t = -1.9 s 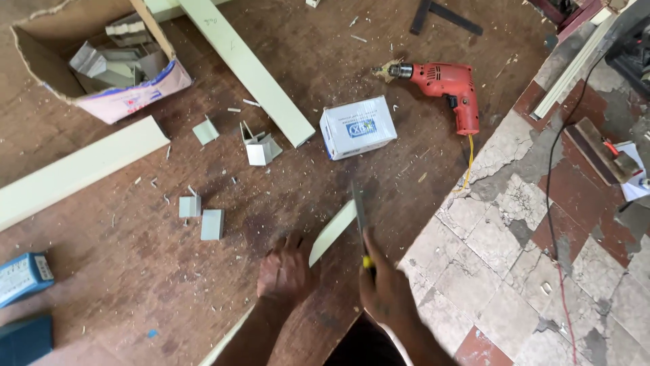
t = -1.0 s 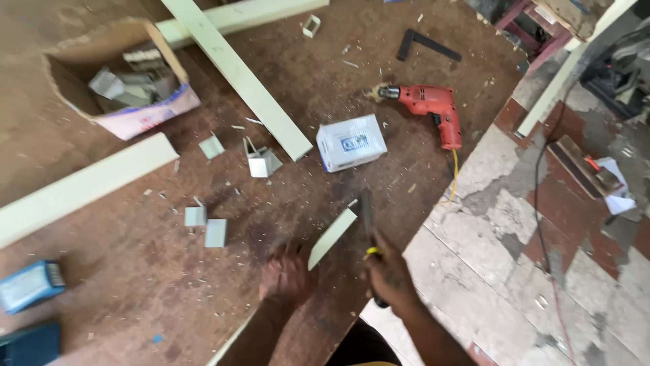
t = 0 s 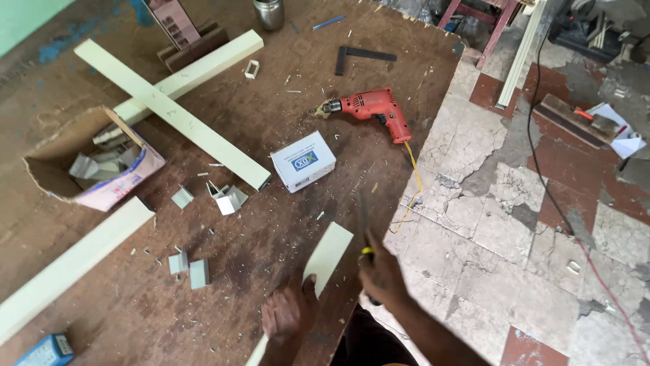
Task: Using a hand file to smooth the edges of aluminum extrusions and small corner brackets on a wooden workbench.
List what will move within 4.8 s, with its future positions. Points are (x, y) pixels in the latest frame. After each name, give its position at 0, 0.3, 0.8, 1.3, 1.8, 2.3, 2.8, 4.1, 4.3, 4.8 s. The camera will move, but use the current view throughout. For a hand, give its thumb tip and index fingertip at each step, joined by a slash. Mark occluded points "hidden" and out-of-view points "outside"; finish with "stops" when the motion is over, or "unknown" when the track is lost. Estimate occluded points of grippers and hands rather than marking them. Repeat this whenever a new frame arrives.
hand file with black and yellow handle: (366, 240) (360, 244) (377, 245) (397, 229) (401, 264) (372, 246) (316, 268) (333, 208) (412, 226) (391, 272)
long cream aluminum tube: (266, 344) (263, 344) (260, 354) outside (245, 354) outside outside outside outside outside
left hand: (309, 274)/(299, 265) (311, 279)/(299, 264) (313, 286)/(302, 266) (325, 315)/(303, 281) (305, 289)/(304, 249) (318, 303)/(315, 252) outside/(174, 341) (219, 308)/(195, 313) (235, 319)/(205, 326) (249, 324)/(221, 328)
right hand: (358, 261)/(368, 231) (359, 266)/(366, 235) (390, 255)/(375, 236) (408, 249)/(387, 221) (426, 296)/(391, 251) (389, 265)/(367, 237) (345, 297)/(307, 246) (366, 244)/(327, 193) (449, 232)/(406, 211) (432, 282)/(373, 275)

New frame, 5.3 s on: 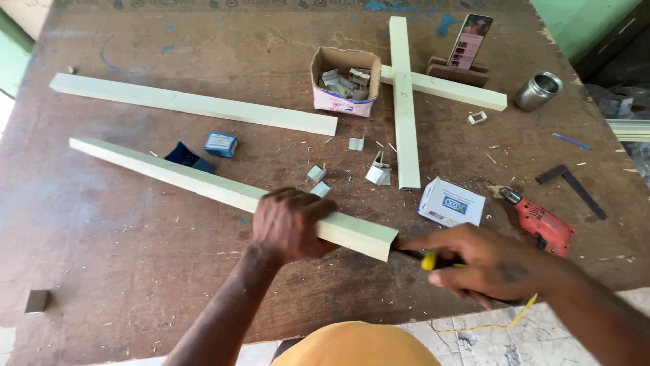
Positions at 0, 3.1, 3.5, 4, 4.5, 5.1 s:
hand file with black and yellow handle: (408, 253) (419, 242) (383, 232) (400, 264) (337, 236) (346, 234)
long cream aluminum tube: (217, 189) (227, 195) (208, 186) (172, 178) (165, 175) (171, 179)
left hand: (339, 226)/(325, 213) (220, 198)/(236, 179) (222, 209)/(224, 199) (264, 198)/(286, 194) (249, 210)/(276, 209) (247, 216)/(270, 211)
right hand: (442, 287)/(408, 249) (411, 257)/(419, 241) (380, 249)/(378, 227) (419, 299)/(408, 262) (352, 256)/(333, 225) (365, 267)/(348, 228)

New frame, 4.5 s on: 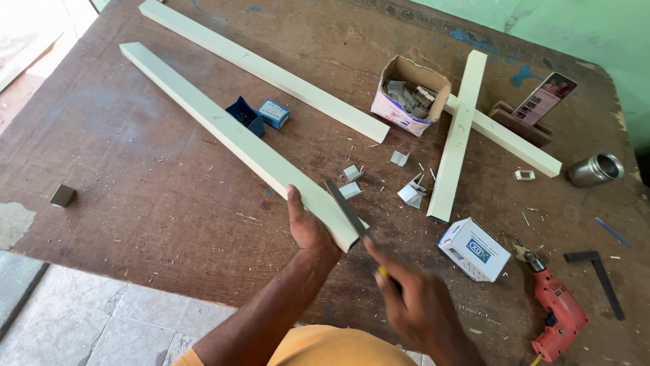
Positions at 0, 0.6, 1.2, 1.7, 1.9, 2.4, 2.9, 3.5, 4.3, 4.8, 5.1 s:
hand file with black and yellow handle: (371, 247) (381, 248) (400, 315) (362, 282) (351, 263) (357, 266) (355, 262) (390, 305) (388, 323) (347, 277) (360, 298)
long cream aluminum tube: (225, 130) (230, 136) (224, 131) (199, 115) (233, 135) (220, 126) (222, 119) (214, 129) (201, 135) (217, 138) (209, 137)
left hand: (291, 191)/(311, 199) (288, 197)/(305, 199) (279, 190)/(302, 193) (250, 172)/(278, 180) (279, 195)/(304, 198) (267, 186)/(292, 195) (273, 185)/(290, 196) (254, 201)/(285, 195) (262, 196)/(289, 193) (278, 200)/(306, 202) (273, 203)/(300, 203)
right hand: (380, 272)/(370, 235) (390, 288)/(384, 243) (421, 356)/(406, 315) (376, 314)/(362, 272) (359, 286)/(349, 255) (376, 299)/(364, 261) (363, 290)/(352, 256) (407, 346)/(396, 306) (411, 352)/(396, 314) (361, 311)/(350, 272) (379, 332)/(365, 291)

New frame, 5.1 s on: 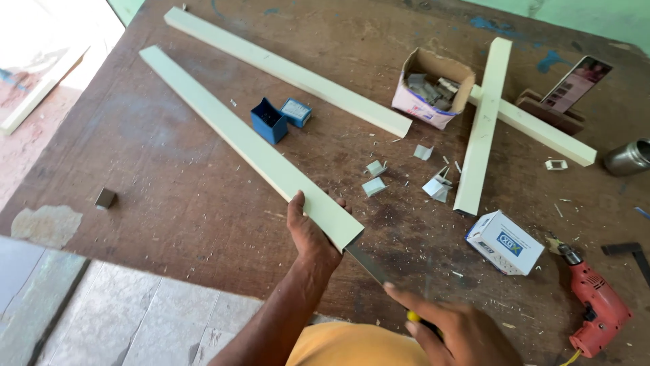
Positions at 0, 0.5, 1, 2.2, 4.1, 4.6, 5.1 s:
hand file with black and yellow handle: (389, 288) (405, 283) (383, 275) (387, 248) hidden hidden (389, 269)
long cream aluminum tube: (238, 134) (246, 134) (241, 125) (249, 132) (220, 136) stops
long cream aluminum tube: (282, 69) (282, 69) (282, 69) (282, 69) (287, 50) (217, 66) (245, 109)
left hand: (300, 197)/(325, 196) (306, 197)/(327, 198) (299, 180)/(328, 178) (301, 188)/(328, 190) (393, 130)/(404, 115) (267, 122)/(231, 118) (304, 164)/(304, 167)
right hand: (410, 321)/(394, 281) (422, 317)/(402, 281) (397, 310)/(383, 268) (412, 286)/(399, 257) unknown

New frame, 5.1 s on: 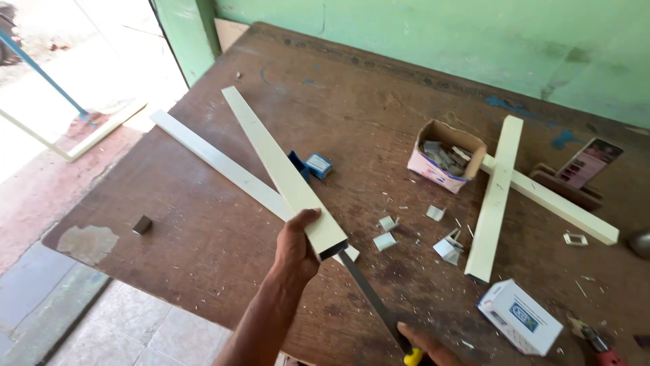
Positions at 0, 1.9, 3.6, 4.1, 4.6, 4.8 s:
hand file with black and yellow handle: (392, 327) (430, 316) (421, 356) (397, 309) outside outside
long cream aluminum tube: (274, 161) (286, 162) (294, 167) (301, 167) (296, 175) (296, 175)
left hand: (318, 212)/(318, 215) (302, 205)/(337, 197) (324, 223)/(340, 229) (351, 224)/(340, 229) (329, 216)/(354, 211) (329, 222)/(354, 211)
right hand: outside/(412, 343) outside/(452, 317) outside (404, 335)/(401, 301) outside outside

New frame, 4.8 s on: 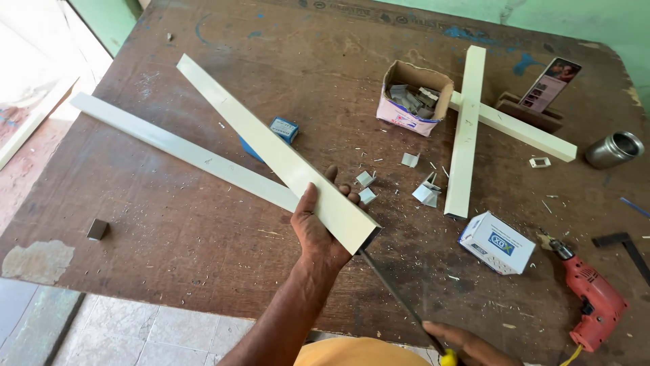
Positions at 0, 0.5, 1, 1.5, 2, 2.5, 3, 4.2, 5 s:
hand file with black and yellow handle: (421, 326) (416, 324) (429, 331) (401, 237) (458, 255) (484, 273) (483, 280) (387, 226) (364, 239)
long cream aluminum tube: (264, 140) (266, 141) (275, 135) (282, 131) (269, 90) (293, 54) hidden (266, 138) (260, 122)
left hand: (312, 186)/(335, 169) (312, 190)/(339, 182) (320, 182)/(348, 181) (340, 174)/(350, 189) (356, 206)/(333, 198) outside unknown
right hand: (447, 364)/(430, 327) (404, 325)/(388, 287) outside/(439, 333) (414, 276)/(404, 232) (461, 285)/(461, 258) (479, 310)/(490, 277) (480, 313)/(493, 281) (381, 253)/(381, 228) (373, 264)/(365, 230)

